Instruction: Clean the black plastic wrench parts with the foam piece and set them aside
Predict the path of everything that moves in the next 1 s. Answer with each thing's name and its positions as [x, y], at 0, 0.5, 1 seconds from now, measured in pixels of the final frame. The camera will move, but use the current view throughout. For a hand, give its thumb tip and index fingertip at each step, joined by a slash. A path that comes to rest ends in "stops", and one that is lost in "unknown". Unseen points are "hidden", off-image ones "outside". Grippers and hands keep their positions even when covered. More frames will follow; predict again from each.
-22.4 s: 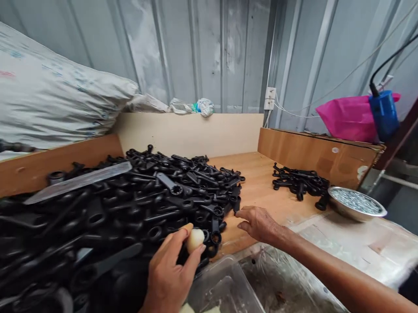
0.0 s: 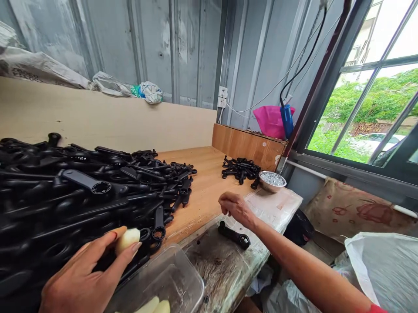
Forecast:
black plastic wrench part: [234, 236] [235, 226] [232, 171]
right hand: [221, 206]/[217, 210] [244, 234]/[241, 231] [224, 172]/[224, 169]

